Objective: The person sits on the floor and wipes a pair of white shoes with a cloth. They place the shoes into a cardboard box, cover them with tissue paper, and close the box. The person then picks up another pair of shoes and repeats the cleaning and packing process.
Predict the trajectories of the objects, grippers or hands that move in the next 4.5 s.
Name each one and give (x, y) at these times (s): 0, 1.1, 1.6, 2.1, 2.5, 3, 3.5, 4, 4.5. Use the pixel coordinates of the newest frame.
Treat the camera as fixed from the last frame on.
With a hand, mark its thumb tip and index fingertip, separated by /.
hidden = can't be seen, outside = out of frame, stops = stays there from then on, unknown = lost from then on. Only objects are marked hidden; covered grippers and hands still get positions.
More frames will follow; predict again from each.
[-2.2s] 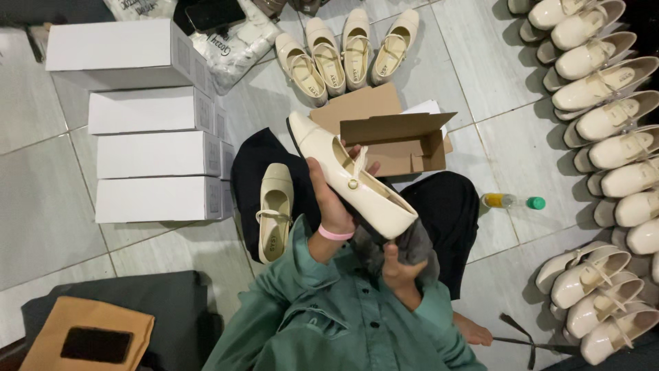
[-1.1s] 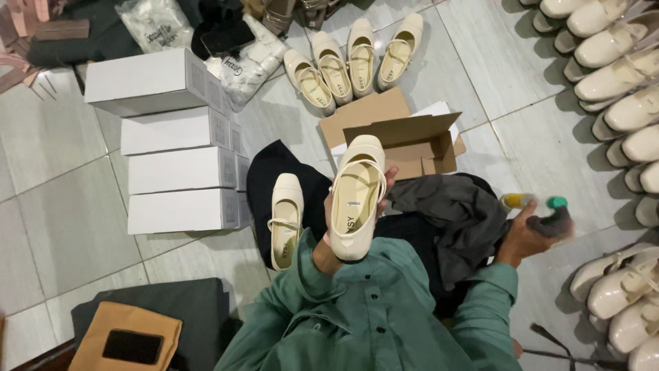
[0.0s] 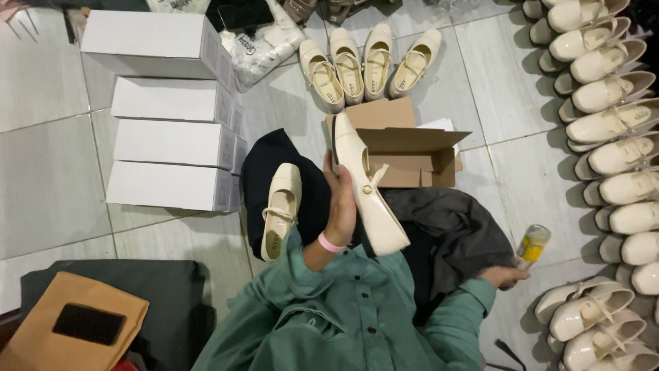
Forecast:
cream Mary Jane shoe: (366, 188) (393, 191) (388, 189) (399, 197) (378, 194) (442, 236) (457, 240) (436, 215) (395, 198)
dark gray cloth: (451, 229) (451, 236) (406, 254) (410, 249) (444, 232) (468, 255) (469, 256) (465, 254) (396, 260)
small clear bottle with green cap and yellow label: (531, 247) (495, 231) (495, 231) (495, 231) (495, 231) (537, 241) (546, 255) (516, 241) (516, 241)
left hand: (340, 167)/(334, 145) (378, 184)/(384, 160) (375, 179)/(379, 157) (381, 197)/(393, 168) (364, 190)/(370, 170) (431, 229)/(441, 203) (446, 233)/(456, 210) (407, 218)/(423, 188) (357, 228)/(382, 175)
right hand: (544, 269)/(528, 272) (456, 258)/(473, 244) (417, 270)/(420, 268) (395, 274)/(412, 262) (503, 238)/(510, 247) (516, 254)/(544, 254) (526, 254)/(549, 258) (476, 270)/(487, 269) (402, 279)/(405, 266)

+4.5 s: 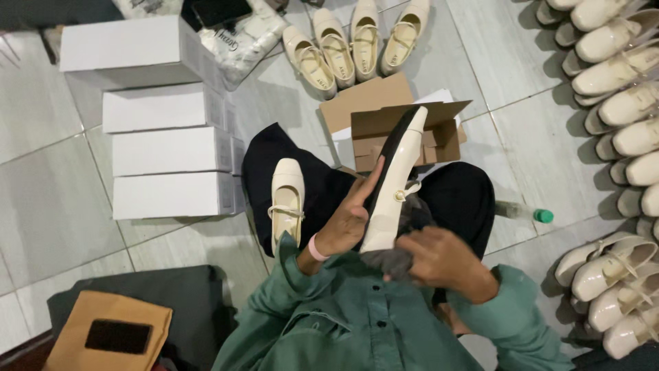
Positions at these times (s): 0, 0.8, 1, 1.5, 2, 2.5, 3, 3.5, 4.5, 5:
cream Mary Jane shoe: (394, 180) (391, 207) (389, 213) (397, 209) (378, 208) (380, 218) (374, 223) (386, 215) (386, 226) (378, 227)
dark gray cloth: (404, 242) (446, 193) (416, 225) (431, 212) (396, 221) (424, 207) (427, 206) (415, 216) (435, 206) (422, 211)
left hand: (359, 218)/(378, 158) (349, 261)/(379, 185) (346, 262)/(378, 189) (353, 278)/(381, 187) (380, 245)/(365, 171) (385, 241)/(374, 176) (367, 240)/(367, 176) (385, 236)/(378, 177) (386, 239)/(379, 180) (381, 241)/(376, 180)
right hand: (413, 260)/(414, 247) (421, 207)/(438, 194) (413, 217)/(425, 209) (408, 215)/(428, 202) (391, 235)/(404, 228) (398, 216)/(426, 209) (414, 218)/(433, 205) (407, 210)/(424, 202) (415, 207)/(424, 203) (406, 211)/(425, 204)

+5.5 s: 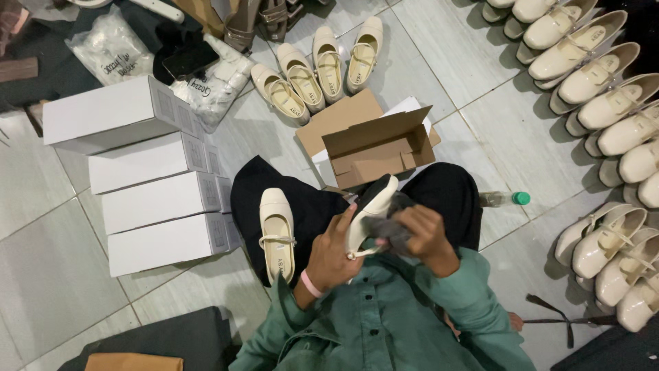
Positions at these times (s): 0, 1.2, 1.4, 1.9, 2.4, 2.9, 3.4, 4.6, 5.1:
cream Mary Jane shoe: (369, 216) (368, 228) (326, 230) (205, 260) (253, 252) (260, 250) (270, 242) (227, 251) (309, 235)
cream Mary Jane shoe: (277, 235) (277, 235) (277, 235) (277, 235) (277, 235) (277, 235) hidden (302, 214) (345, 157)
dark gray cloth: (391, 225) (406, 200) (385, 213) stops
left hand: (364, 247)/(353, 202) (357, 254)/(350, 216) (330, 247)/(310, 204) (215, 280)/(204, 255) (257, 273)/(246, 245) (258, 272)/(255, 238) (261, 273)/(265, 231) (234, 273)/(204, 245) (299, 266)/(276, 219)
right hand: (375, 239)/(396, 228) (416, 192)/(416, 187) (403, 226)/(411, 207) (292, 218)/(289, 194) (290, 181)/(281, 188) (296, 184)/(285, 196) (295, 192)/(287, 199) (318, 204)/(318, 187) (373, 165)/(364, 132)

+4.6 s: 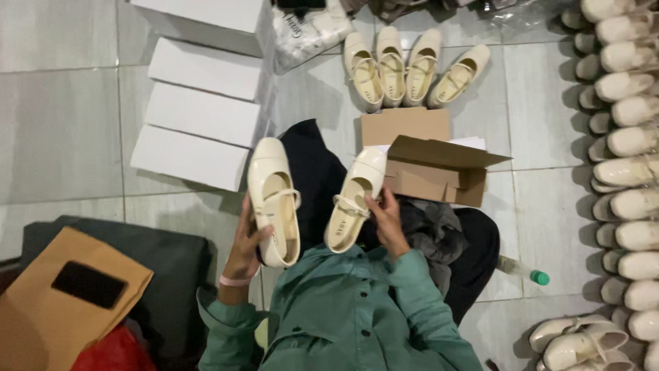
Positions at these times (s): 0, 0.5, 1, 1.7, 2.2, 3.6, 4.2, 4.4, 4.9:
cream Mary Jane shoe: (274, 202) (358, 225) (354, 228) (385, 193) (374, 240) (436, 165) (436, 162) (434, 161) (424, 165)
cream Mary Jane shoe: (355, 200) (461, 175) (440, 176) (467, 187) (429, 196) (463, 154) (466, 152) (463, 152) (453, 157)
white cardboard shoe box with brown interior: (438, 173) (438, 173) (438, 173) (440, 154) (444, 158) (458, 157) (459, 154) (459, 153) (450, 159)
left hand: (275, 226)/(252, 185) (337, 249)/(333, 194) (349, 235)/(341, 209) (393, 243)/(368, 186) (350, 185)/(376, 221) (403, 149)/(438, 118) (394, 145)/(441, 113) (404, 157)/(426, 113) (399, 157)/(423, 121)
right hand: (366, 197)/(371, 180) (454, 189)/(467, 155) (441, 189)/(451, 160) (456, 177)/(481, 150) (429, 202)/(439, 184) (443, 196)/(485, 159) (444, 196)/(484, 169) (453, 193)/(491, 166) (451, 199)/(477, 176)

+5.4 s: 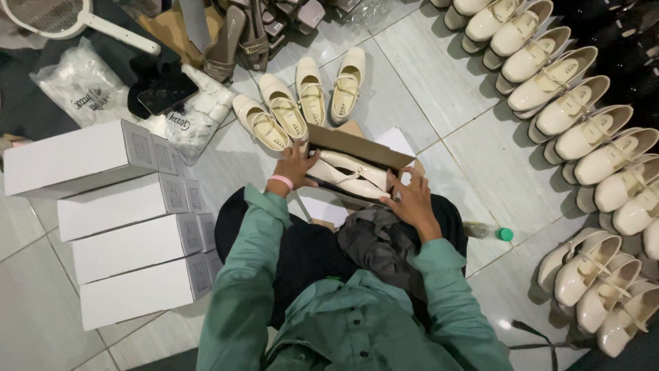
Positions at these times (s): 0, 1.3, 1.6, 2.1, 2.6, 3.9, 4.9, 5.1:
cream Mary Jane shoe: (347, 182) (340, 188) (336, 188) (328, 194) hidden hidden hidden hidden
cream Mary Jane shoe: (356, 168) (343, 173) (339, 174) (327, 178) hidden hidden hidden hidden
white cardboard shoe box with brown interior: (354, 172) (342, 179) (340, 179) (333, 182) (332, 184) (325, 172) (136, 201) (69, 217)
left hand: (313, 188)/(316, 152) (314, 197)/(301, 170) (313, 195)/(298, 170) (308, 199)/(292, 171) (305, 202)/(310, 191) (305, 196)/(310, 185) (147, 208)/(147, 196) (69, 213)/(86, 208)
right hand: (381, 199)/(390, 177) (365, 192)/(380, 164) (360, 191)/(371, 163) (316, 152)/(307, 131) (349, 201)/(331, 187) (353, 191)/(340, 178) (330, 235)/(350, 202) (355, 230)/(362, 204)

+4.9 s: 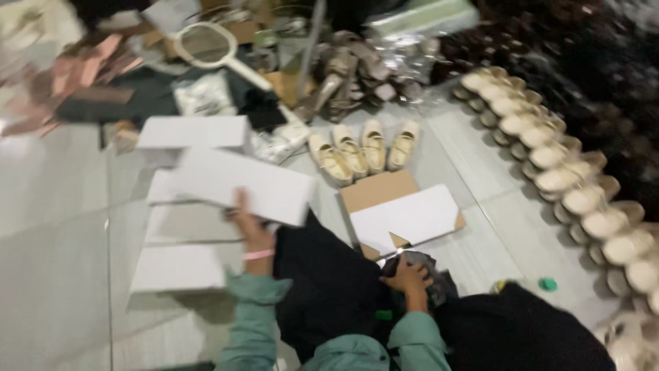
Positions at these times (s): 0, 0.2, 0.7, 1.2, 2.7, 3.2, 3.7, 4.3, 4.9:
dark gray cloth: (424, 278) (433, 288) (421, 284) (452, 245) (579, 180) stops
white cardboard shoe box with brown interior: (243, 188) (188, 187) (204, 171) (205, 167) hidden hidden hidden hidden hidden
cream Mary Jane shoe: (556, 155) (556, 155) (556, 155) (556, 155) (556, 155) (572, 158) (524, 174) stops
cream Mary Jane shoe: hidden hidden hidden hidden hidden (579, 161) (579, 161) (549, 177) (534, 204)
left hand: (247, 196)/(249, 188) (192, 182)/(195, 187) (205, 161)/(189, 179) (210, 184)/(195, 187) (486, 170)/(484, 156) (484, 166)/(486, 150) (481, 170)/(478, 158) (484, 172)/(484, 160) (484, 172)/(486, 161)
right hand: (379, 270)/(400, 245) (402, 272)/(410, 251) (402, 270)/(404, 258) (466, 223)/(469, 223) (543, 183)/(548, 185) (514, 170)/(530, 168) (545, 167)/(551, 167) (525, 188)/(528, 183) (547, 142)/(560, 139)

